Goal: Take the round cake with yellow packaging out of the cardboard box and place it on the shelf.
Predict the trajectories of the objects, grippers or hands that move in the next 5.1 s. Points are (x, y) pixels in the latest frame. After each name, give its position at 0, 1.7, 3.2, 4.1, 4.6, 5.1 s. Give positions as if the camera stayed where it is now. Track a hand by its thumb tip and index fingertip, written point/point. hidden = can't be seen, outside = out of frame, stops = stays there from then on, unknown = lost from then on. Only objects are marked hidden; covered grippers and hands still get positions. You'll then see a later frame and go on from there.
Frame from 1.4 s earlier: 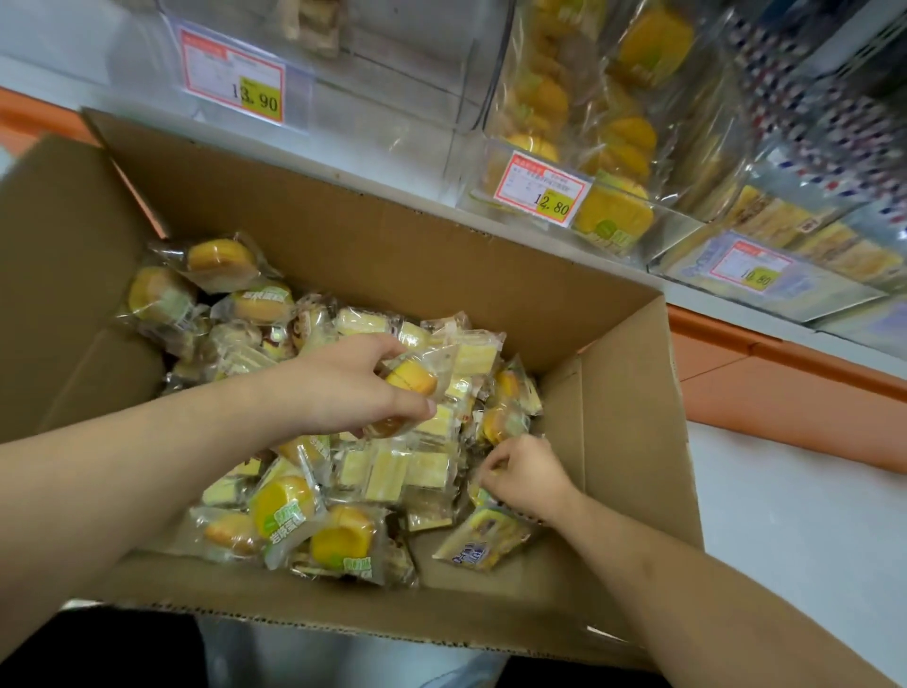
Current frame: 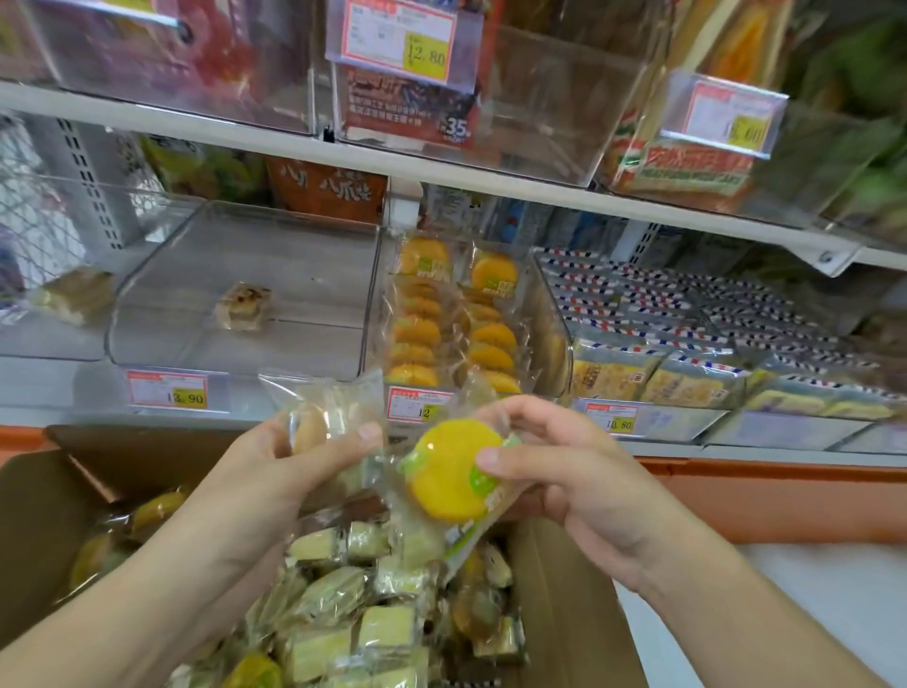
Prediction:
round yellow cake in clear wrapper: (451, 470) (495, 284) stops
round yellow cake in clear wrapper: (332, 433) (358, 411) (405, 409) (421, 276) stops
left hand: (400, 443)/(377, 423) (401, 411)/(382, 359) (402, 432)/(366, 371) (379, 398)/(364, 312) (377, 399)/(363, 314) (369, 406)/(359, 322)
right hand: (482, 470)/(476, 440) (499, 292)/(523, 235) (421, 434)/(437, 348) (414, 278)/(410, 236) (416, 272)/(416, 229) (412, 284)/(417, 221)

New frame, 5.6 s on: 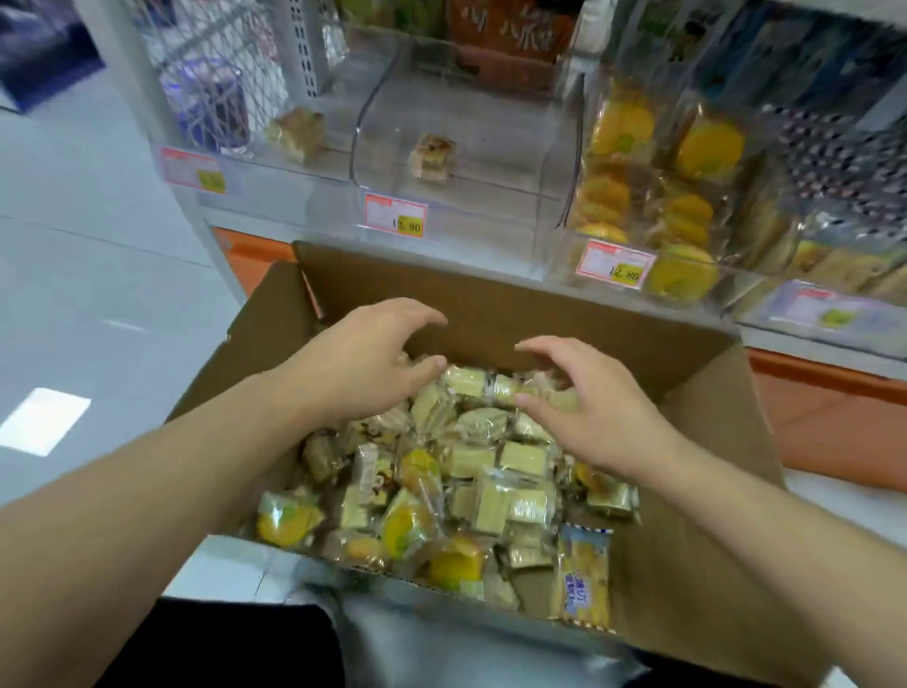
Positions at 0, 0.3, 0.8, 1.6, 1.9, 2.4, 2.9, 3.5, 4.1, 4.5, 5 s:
round yellow cake in clear wrapper: (418, 468) (418, 468) (413, 465) (333, 417) (352, 402) (463, 312) (519, 268) (599, 235) (574, 219) stops
round yellow cake in clear wrapper: (404, 528) (404, 528) (404, 528) (385, 521) (390, 532) (538, 377) (684, 277) (700, 257) (710, 160) (708, 153) (705, 167)
left hand: (447, 357)/(448, 313) (399, 432)/(403, 389) (389, 412)/(390, 387) (360, 416)/(352, 383) (381, 395)/(375, 354) (489, 278)/(455, 285) (522, 235)/(509, 246) (642, 226)/(582, 230) (640, 203)/(571, 199) (618, 206)/(577, 204) (630, 203)/(581, 194)
right hand: (515, 395)/(517, 344) (414, 490)/(402, 434) (410, 454)/(400, 450) (396, 523)/(404, 476) (406, 534)/(411, 479) (576, 397)/(559, 351) (737, 311)/(719, 249) (703, 267)/(727, 216) (712, 165)/(735, 127) (719, 152)/(737, 123) (726, 163)/(738, 131)

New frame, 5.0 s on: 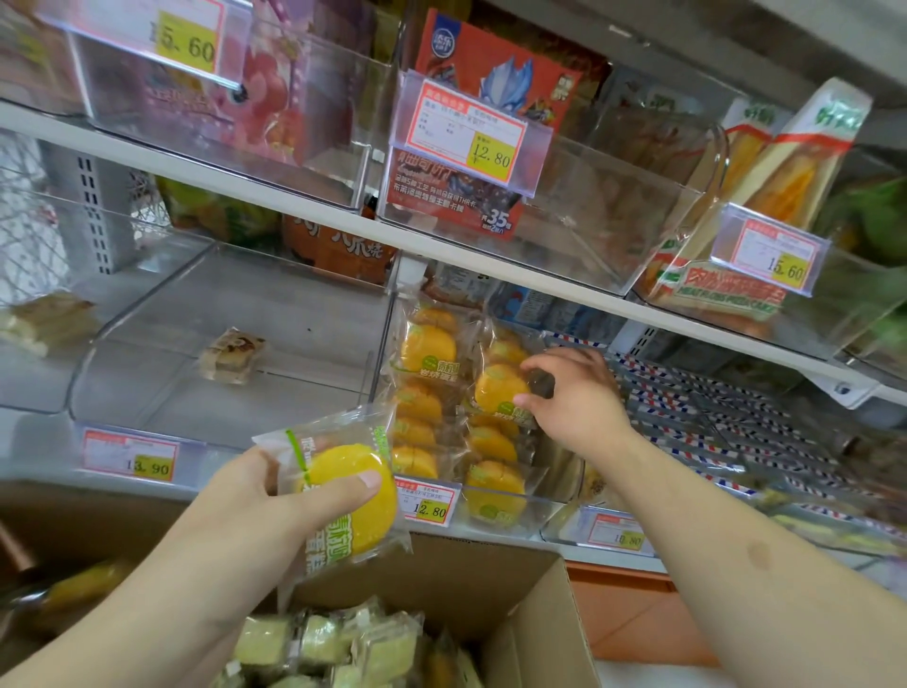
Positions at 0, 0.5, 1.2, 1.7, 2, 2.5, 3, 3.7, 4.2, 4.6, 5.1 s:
round yellow cake in clear wrapper: (344, 496) (371, 478) (417, 367) (428, 377) stops
round yellow cake in clear wrapper: (82, 587) (82, 587) (82, 587) (82, 587) (82, 587) (82, 587) (82, 587) (82, 587) (82, 587) (82, 587) (88, 617)
left hand: (389, 490)/(357, 449) (395, 474)/(376, 436) (383, 493)/(368, 397) (381, 501)/(367, 401) (383, 500)/(369, 401) (380, 506)/(368, 406) (262, 602)/(285, 502) outside outside outside outside
right hand: (515, 390)/(522, 361) (421, 450)/(426, 420) (418, 368)/(417, 331) (456, 396)/(469, 325) (515, 402)/(516, 371) (515, 383)/(512, 348) (424, 527)/(426, 485) outside outside (24, 670)/(76, 553) (83, 637)/(96, 588)

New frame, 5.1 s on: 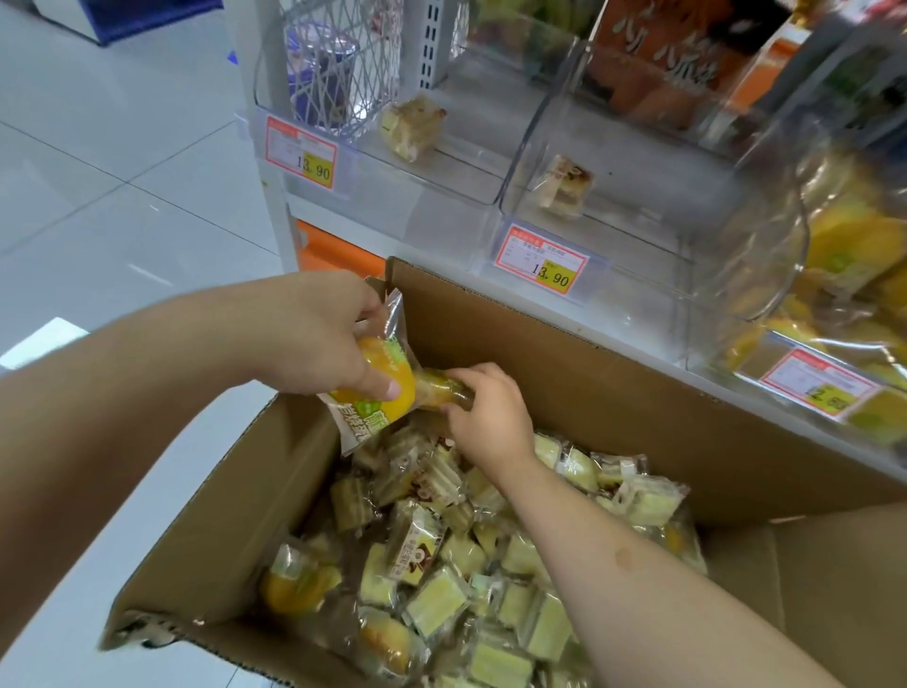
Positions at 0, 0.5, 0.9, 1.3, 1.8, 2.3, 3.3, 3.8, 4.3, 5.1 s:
round yellow cake in clear wrapper: (376, 380) (628, 386) outside outside outside outside outside outside outside outside
round yellow cake in clear wrapper: (441, 389) (673, 429) outside outside outside outside outside outside outside outside
left hand: (404, 389)/(375, 342) (614, 379)/(572, 327) outside outside outside outside outside/(886, 286) outside/(903, 293) outside outside
right hand: (444, 402)/(447, 370) (726, 464)/(735, 405) outside outside outside outside outside outside outside outside

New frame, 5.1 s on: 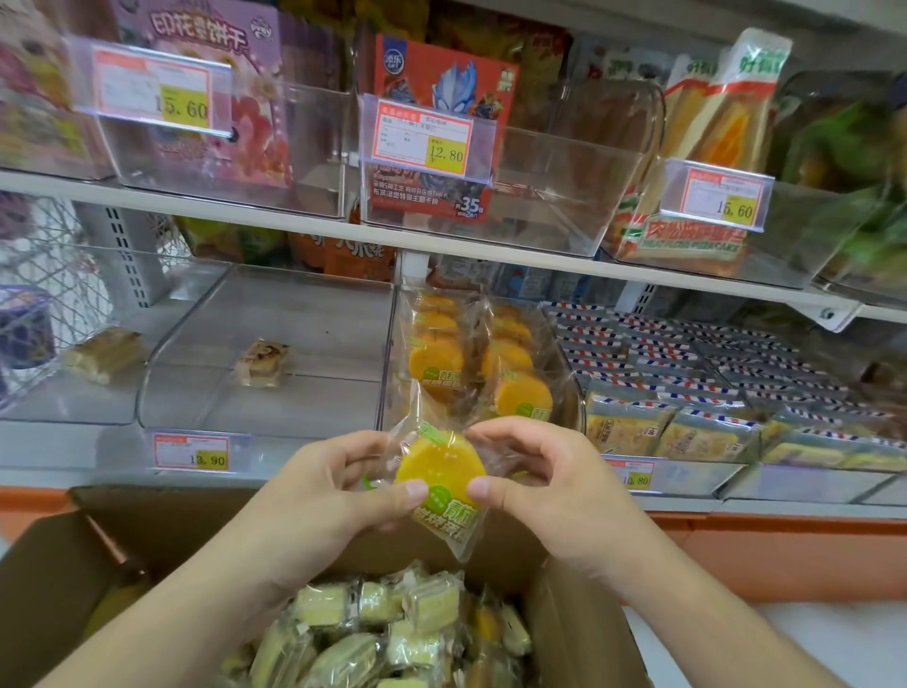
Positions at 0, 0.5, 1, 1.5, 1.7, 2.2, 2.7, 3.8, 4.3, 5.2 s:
round yellow cake in clear wrapper: (441, 474) (432, 375) (430, 385) stops
round yellow cake in clear wrapper: hidden hidden hidden (187, 642) (187, 642) (193, 616) (153, 622) outside (156, 515) (418, 485)
round yellow cake in clear wrapper: (116, 603) (116, 603) (116, 603) (116, 603) (116, 603) (116, 603) (116, 603) (92, 638) (325, 540) (524, 492)
left hand: (424, 493)/(421, 459) (410, 437)/(396, 352) (401, 444)/(390, 361) (262, 554)/(270, 464) (101, 639)/(122, 539) outside/(8, 557) outside/(48, 559) outside (151, 582)/(157, 463) (429, 513)/(431, 452)
right hand: (467, 484)/(467, 433) (445, 376)/(443, 336) (445, 387)/(444, 336) (414, 546)/(413, 499) (325, 659)/(321, 606) (184, 651)/(200, 580) (167, 642)/(172, 579) (61, 683)/(93, 589) (300, 609)/(337, 478) (560, 497)/(517, 457)

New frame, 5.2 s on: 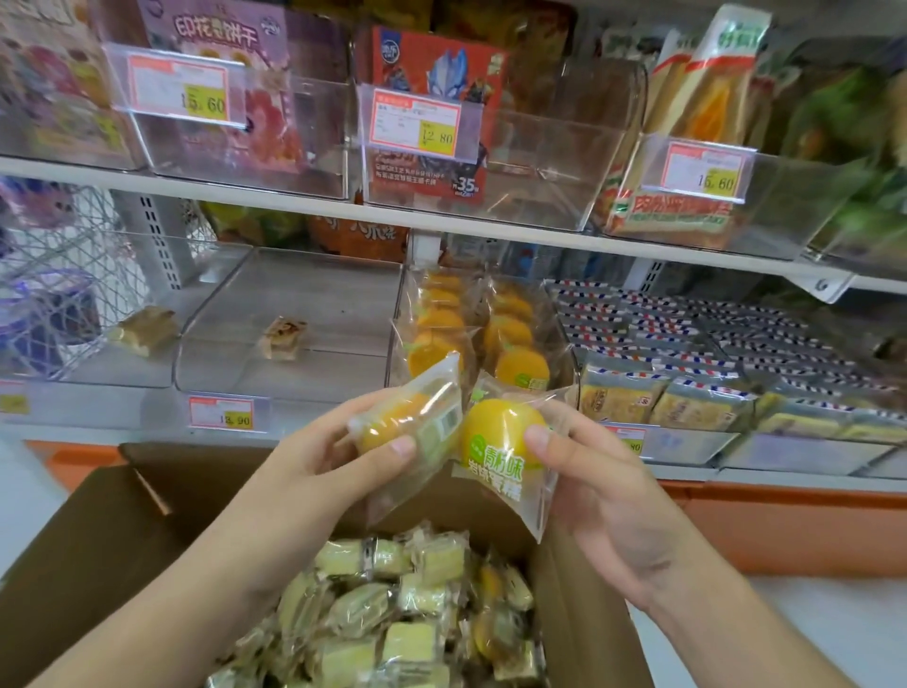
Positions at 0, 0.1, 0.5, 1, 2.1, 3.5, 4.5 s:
round yellow cake in clear wrapper: (408, 430) (420, 429) (410, 442) (365, 455) (392, 460) (436, 366) (451, 380)
round yellow cake in clear wrapper: (503, 440) (504, 438) (507, 442) (524, 428) (514, 382) (514, 383) (523, 388)
left hand: (415, 451)/(421, 403) (404, 424)/(427, 393) (428, 523)/(402, 412) (409, 534)/(374, 375) (424, 527)/(414, 388) (440, 378)/(444, 329) (467, 394)/(475, 335)
right hand: (527, 438)/(500, 412) (529, 436)/(503, 411) (538, 423)/(501, 409) (574, 408)/(519, 402) (530, 384)/(528, 350) (505, 389)/(507, 330) (548, 415)/(548, 365)

